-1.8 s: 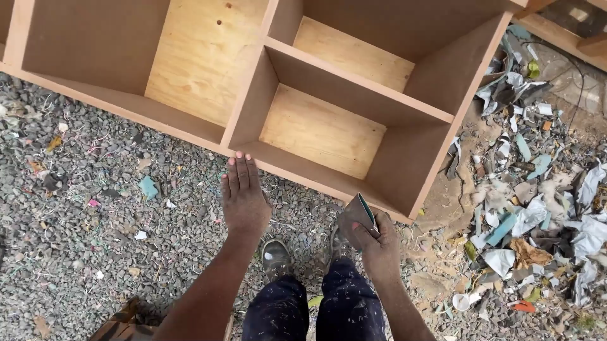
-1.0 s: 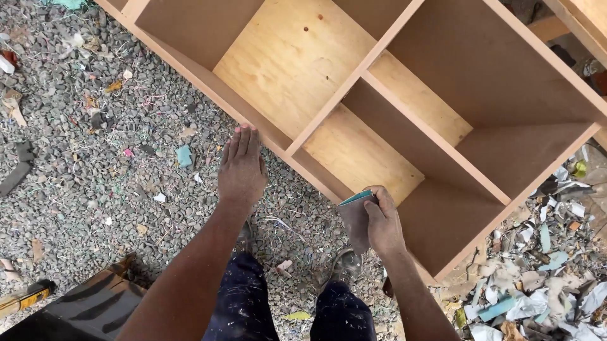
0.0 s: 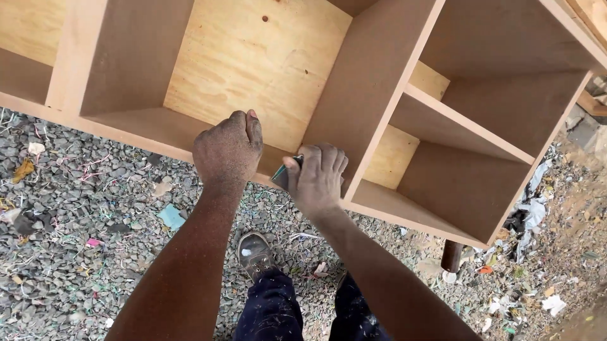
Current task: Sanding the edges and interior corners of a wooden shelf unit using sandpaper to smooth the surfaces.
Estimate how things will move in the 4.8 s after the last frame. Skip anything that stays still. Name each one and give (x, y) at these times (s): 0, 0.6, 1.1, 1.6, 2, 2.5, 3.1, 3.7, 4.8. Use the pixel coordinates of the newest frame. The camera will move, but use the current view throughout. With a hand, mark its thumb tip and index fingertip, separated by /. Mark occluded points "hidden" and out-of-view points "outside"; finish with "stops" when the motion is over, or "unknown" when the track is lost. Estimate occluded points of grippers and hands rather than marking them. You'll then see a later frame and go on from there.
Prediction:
folded grey sandpaper with teal backing: (292, 172) (313, 202) (335, 203) (299, 193) (278, 172) (304, 184) (282, 161) (272, 173) (321, 185)
left hand: (252, 114)/(246, 137) (249, 112)/(245, 139) (246, 111)/(250, 131) (229, 119)/(218, 135) (225, 115)/(218, 133) (220, 112)/(216, 133) (225, 108)/(219, 131) (225, 113)/(218, 135) (228, 116)/(220, 134)
right hand: (287, 162)/(303, 155) (293, 205)/(302, 188) (328, 193)/(334, 178) (296, 175)/(304, 170) (276, 153)/(279, 156) (316, 169)/(317, 166) (292, 147)/(293, 150) (284, 152)/(288, 157) (326, 170)/(332, 171)

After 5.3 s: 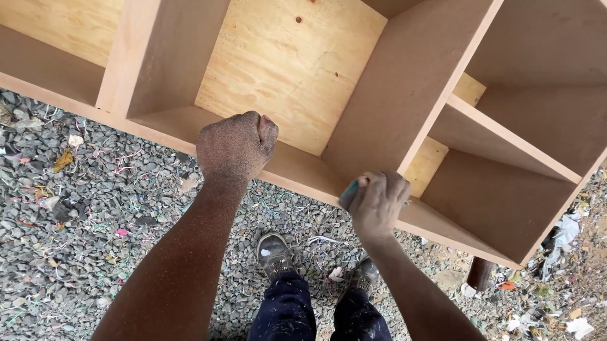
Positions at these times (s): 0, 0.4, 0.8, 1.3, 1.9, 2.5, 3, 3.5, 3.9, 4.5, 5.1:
folded grey sandpaper with teal backing: (354, 195) (383, 210) (318, 182) (313, 181) (322, 173) (307, 214) (327, 212) (330, 214) (326, 225) (365, 238) (362, 238)
left hand: (266, 120)/(256, 140) (267, 121)/(253, 145) (276, 138)/(259, 149) (290, 161)/(263, 162) (299, 183)/(264, 166) (287, 175)/(262, 168) (308, 164)/(277, 174) (297, 152)/(275, 171) (301, 159)/(276, 174) (305, 165)/(275, 176) (308, 160)/(276, 175)
right hand: (361, 181)/(365, 181) (389, 195)/(391, 196) (320, 163)/(324, 162) (315, 175)/(317, 163) (324, 161)/(330, 157) (311, 206)/(341, 216) (351, 216)/(341, 216) (354, 216)/(353, 220) (336, 208)/(344, 223) (382, 224)/(387, 244) (375, 222)/(383, 240)

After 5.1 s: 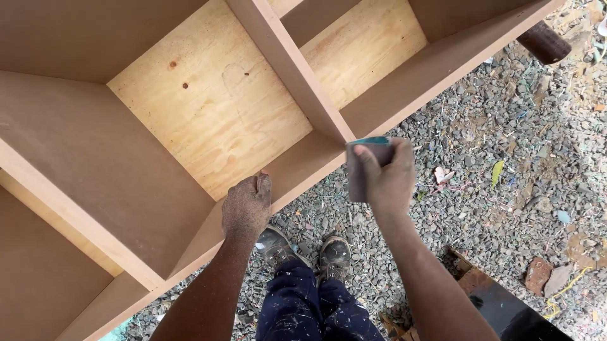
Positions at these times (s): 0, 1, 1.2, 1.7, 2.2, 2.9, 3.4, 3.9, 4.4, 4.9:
folded grey sandpaper with teal backing: (366, 166) (318, 163) (316, 165) (292, 182) (286, 202) (290, 206) (378, 157) (375, 165) (349, 142) (435, 79)
left hand: (264, 172)/(266, 200) (259, 169)/(268, 195) (269, 174)/(268, 192) (259, 174)/(263, 186) (254, 169)/(263, 185) (258, 172)/(264, 190) (264, 174)/(262, 197) (269, 179)/(268, 195) (260, 184)/(268, 196) (261, 180)/(267, 198)
right hand: (358, 146)/(387, 145) (321, 196)/(309, 161) (316, 197)/(306, 166) (294, 217)/(277, 183) (290, 225)/(271, 191) (314, 238)/(275, 210) (374, 171)/(380, 143) (379, 163)/(388, 155) (364, 116)/(360, 112) (448, 62)/(460, 76)

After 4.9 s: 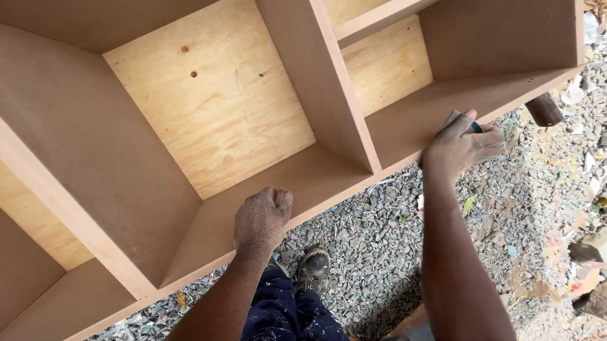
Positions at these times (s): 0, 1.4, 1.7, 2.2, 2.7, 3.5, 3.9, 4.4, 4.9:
folded grey sandpaper with teal backing: (459, 125) (343, 207) (338, 222) (391, 200) (345, 227) (363, 219) (371, 217) (358, 225) (375, 216)
left hand: (278, 195)/(280, 213) (315, 208)/(287, 219) (319, 209)/(286, 217) (309, 204)/(284, 219) (300, 202)/(283, 214) (322, 212)/(288, 216) (320, 213)/(287, 217) (319, 212)/(288, 217) (309, 203)/(285, 217)
right hand: (476, 114)/(481, 127) (340, 182)/(380, 177) (330, 201)/(349, 201) (390, 179)/(404, 183) (337, 206)/(350, 213) (355, 198)/(370, 201) (362, 193)/(378, 200) (356, 201)/(369, 209) (372, 192)/(387, 201)

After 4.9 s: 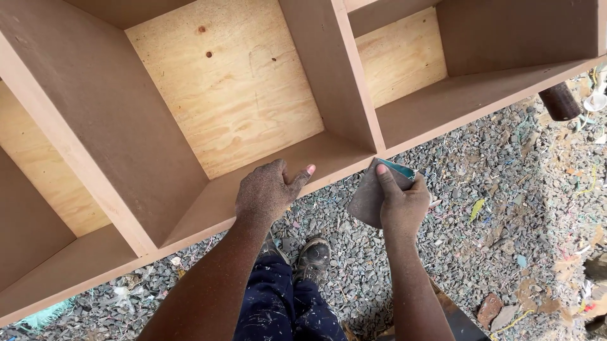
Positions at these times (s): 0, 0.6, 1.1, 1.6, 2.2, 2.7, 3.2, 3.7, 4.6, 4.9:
folded grey sandpaper with teal backing: (377, 191) (356, 198) (369, 191) (378, 170) (383, 163) (385, 183) (368, 168) (297, 138) (293, 144) (291, 144)
left hand: (312, 172)/(288, 186) (311, 170)/(288, 184) (316, 176)/(287, 185) (317, 177)/(287, 183) (317, 174)/(287, 182) (317, 177)/(287, 180) (313, 164)/(288, 175) (278, 132)/(278, 154) (288, 132)/(285, 143) (288, 132)/(284, 144)
right hand: (377, 166)/(391, 177) (346, 174)/(366, 185) (370, 162)/(385, 177) (380, 140)/(394, 158) (382, 133)/(399, 150) (388, 154)/(405, 169) (358, 139)/(384, 157) (296, 114)/(299, 113) (311, 125)/(318, 115) (320, 132)/(324, 122)

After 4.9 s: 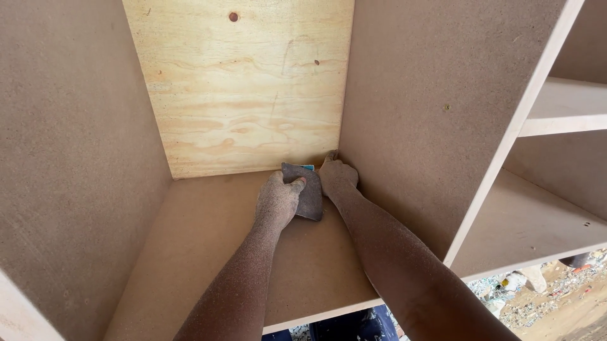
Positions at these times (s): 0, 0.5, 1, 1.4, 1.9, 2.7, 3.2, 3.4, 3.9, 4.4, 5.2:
folded grey sandpaper with teal backing: (303, 191) (304, 190) (302, 178) (329, 120) (351, 135) (356, 142) (398, 223) (406, 264) (369, 311) (365, 311) (496, 316)
left hand: (306, 179)/(292, 184) (307, 176)/(293, 182) (292, 168)/(284, 174) (304, 168)/(299, 170) (295, 151)/(297, 153) (299, 161)/(296, 163) (407, 296)/(390, 265) (420, 299)/(403, 278) (320, 267)/(295, 285) (307, 260)/(285, 290) (344, 297)/(305, 304)
right hand: (328, 168)/(334, 154) (320, 169)/(330, 168) (284, 163)/(294, 161) (318, 130)/(320, 132) (329, 164)/(333, 166) (334, 171)/(338, 176) (388, 216)/(387, 191) (396, 283)/(387, 260) (336, 336)/(362, 295) (352, 333)/(360, 315) (506, 316)/(505, 304)

